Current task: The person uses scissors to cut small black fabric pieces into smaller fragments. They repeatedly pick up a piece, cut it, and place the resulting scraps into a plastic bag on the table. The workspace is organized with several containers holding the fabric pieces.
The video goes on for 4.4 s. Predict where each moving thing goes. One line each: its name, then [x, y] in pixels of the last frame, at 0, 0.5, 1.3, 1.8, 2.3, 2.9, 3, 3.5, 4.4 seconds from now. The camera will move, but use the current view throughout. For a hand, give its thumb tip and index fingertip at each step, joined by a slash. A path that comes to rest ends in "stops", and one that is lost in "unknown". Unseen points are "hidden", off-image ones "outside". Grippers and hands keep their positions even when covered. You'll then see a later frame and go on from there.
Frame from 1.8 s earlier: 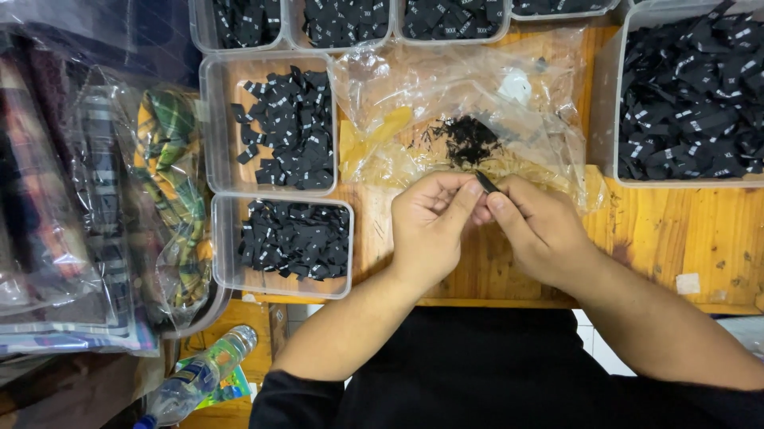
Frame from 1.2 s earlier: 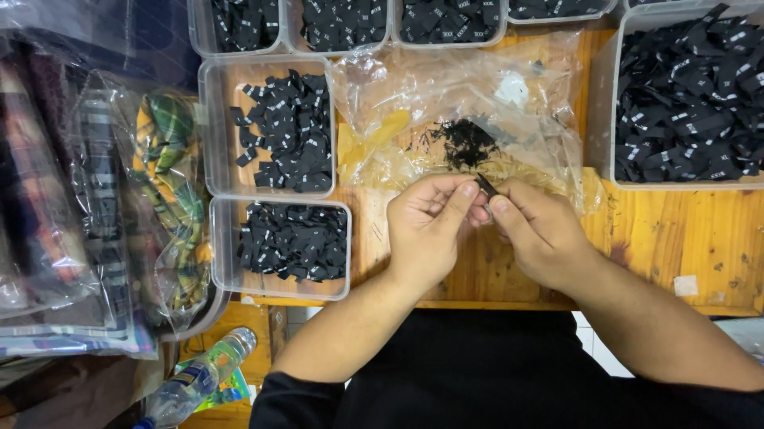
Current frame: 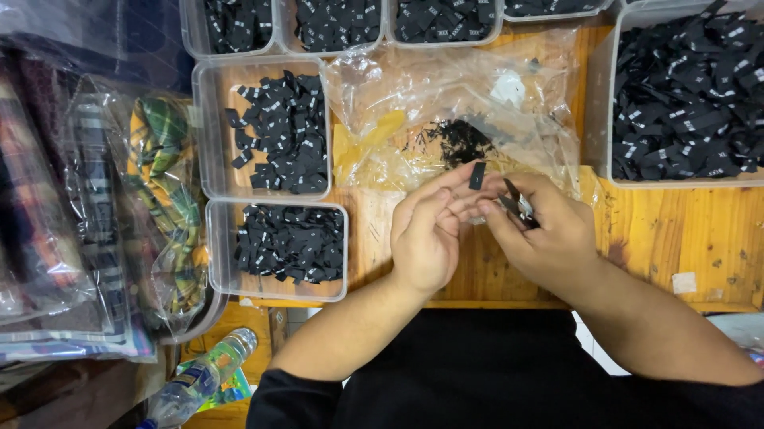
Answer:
black thread snips: [521, 206] [522, 206] [480, 204] [297, 162] [373, 238] [733, 156] [716, 153] [756, 155] [565, 238]
left hand: [444, 194]/[473, 166] [460, 201]/[482, 167] [488, 212]/[502, 195] [516, 222]/[511, 220] [525, 225]/[519, 221] [531, 217]/[539, 207] [528, 216]/[537, 205] [507, 225]/[516, 209] [473, 214]/[464, 168]
right hand: [489, 191]/[495, 182] [492, 186]/[491, 182] [455, 211]/[450, 178] [325, 175]/[325, 167] [369, 241]/[349, 216] [710, 155]/[711, 136] [694, 156]/[697, 135] [710, 137]/[710, 147] [549, 225]/[544, 206]

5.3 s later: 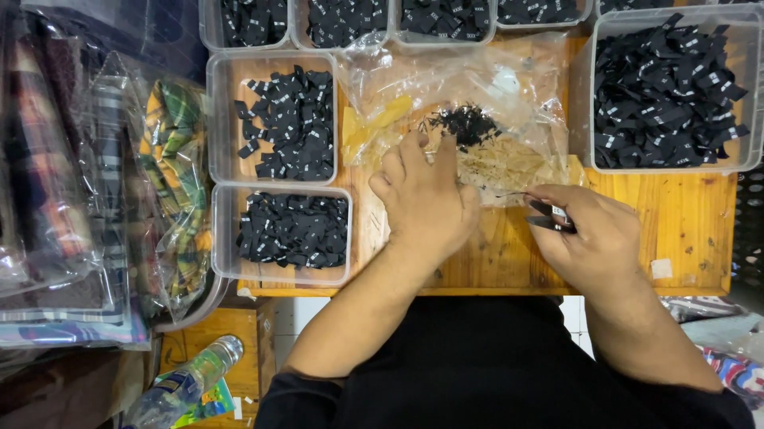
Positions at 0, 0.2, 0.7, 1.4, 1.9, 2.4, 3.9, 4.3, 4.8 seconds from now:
black thread snips: [553, 217] [549, 216] [547, 217] [542, 218] [538, 218] [553, 213] [543, 215] stops
left hand: [466, 193]/[450, 146] [467, 191]/[457, 162] [477, 196]/[479, 152] [477, 191]/[474, 138] [463, 193]/[448, 148] [476, 201]/[474, 191] [471, 179]/[469, 137] [472, 156]/[463, 151] [463, 177]/[465, 164]
right hand: [540, 207]/[537, 191] [536, 208]/[532, 191] [531, 206]/[529, 192] [530, 206]/[526, 192] [517, 192]/[518, 195] [535, 185]/[536, 187] [527, 189]/[527, 190] stops

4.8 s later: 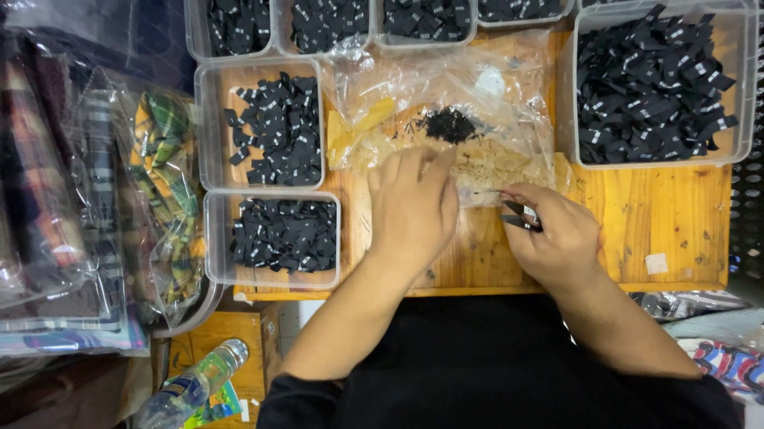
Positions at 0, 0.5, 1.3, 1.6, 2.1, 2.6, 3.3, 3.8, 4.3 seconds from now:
black thread snips: [523, 216] [529, 212] [523, 221] [527, 206] [513, 205] [492, 205] [466, 197] stops
small black fabric label: [489, 191] [499, 188] [469, 188] [470, 194] [456, 197] [449, 185] [447, 188] stops
left hand: [447, 180]/[449, 167] [442, 215]/[436, 178] [462, 196]/[460, 190] [457, 199]/[458, 197] [461, 201]/[460, 182] [446, 190]/[450, 181] [446, 189]/[448, 179] [448, 191]/[449, 183] [451, 193]/[450, 184]
right hand: [505, 190]/[507, 190] [512, 186]/[514, 187] [494, 206]/[493, 191] [490, 203]/[486, 192] [478, 200]/[476, 197] [493, 203]/[464, 203] [472, 210]/[459, 223] stops

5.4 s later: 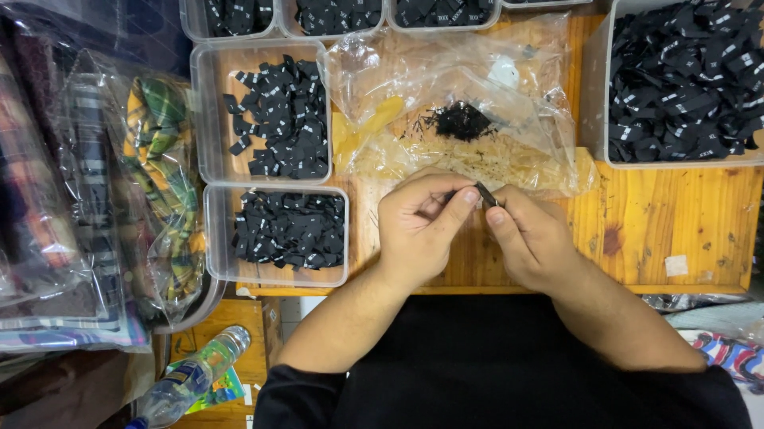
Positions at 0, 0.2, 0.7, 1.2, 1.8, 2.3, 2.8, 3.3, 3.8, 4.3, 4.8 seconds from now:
black thread snips: [487, 195] [489, 193] [487, 194] [487, 194] [487, 189] [515, 206] [532, 196] [548, 193] [549, 198] [520, 210] [535, 196]
small black fabric label: [464, 191] [464, 191] [462, 190] [465, 192] [463, 185] [461, 189] [478, 190] [491, 183] [480, 187] [476, 186] [483, 192]
left hand: [474, 190]/[473, 181] [474, 187]/[474, 180] [474, 190]/[474, 184] [476, 190]/[478, 187] [468, 185]/[470, 175] [474, 192]/[476, 171] [482, 201]/[461, 136] [487, 190]/[483, 170] [473, 187]/[474, 178] [475, 188]/[473, 180] [477, 199]/[475, 157]
right hand: [494, 204]/[481, 227] [499, 201]/[484, 230] [498, 203]/[483, 228] [495, 201]/[487, 228] [497, 201]/[482, 228] [489, 200]/[490, 183] [503, 188]/[498, 187] [512, 185]/[509, 182] [509, 190]/[511, 183] [488, 200]/[486, 196] [501, 196]/[498, 185]

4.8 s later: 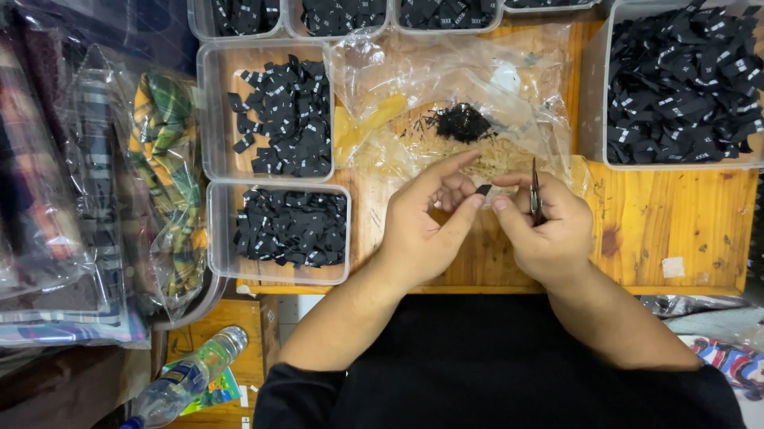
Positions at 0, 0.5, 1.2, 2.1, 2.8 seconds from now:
black thread snips: [535, 194] [560, 189] [572, 192] [542, 190] [523, 191]
small black fabric label: [483, 189] [501, 188] [509, 186] [490, 186] [476, 183]
left hand: [478, 195]/[477, 154] [493, 212]/[490, 156] [467, 176]/[478, 149] [480, 185]/[483, 174] [474, 187]/[473, 181]
right hand: [501, 194]/[498, 182] [520, 181]/[520, 176] [527, 182]/[529, 177] [506, 189]/[503, 178] [502, 196]/[489, 192]

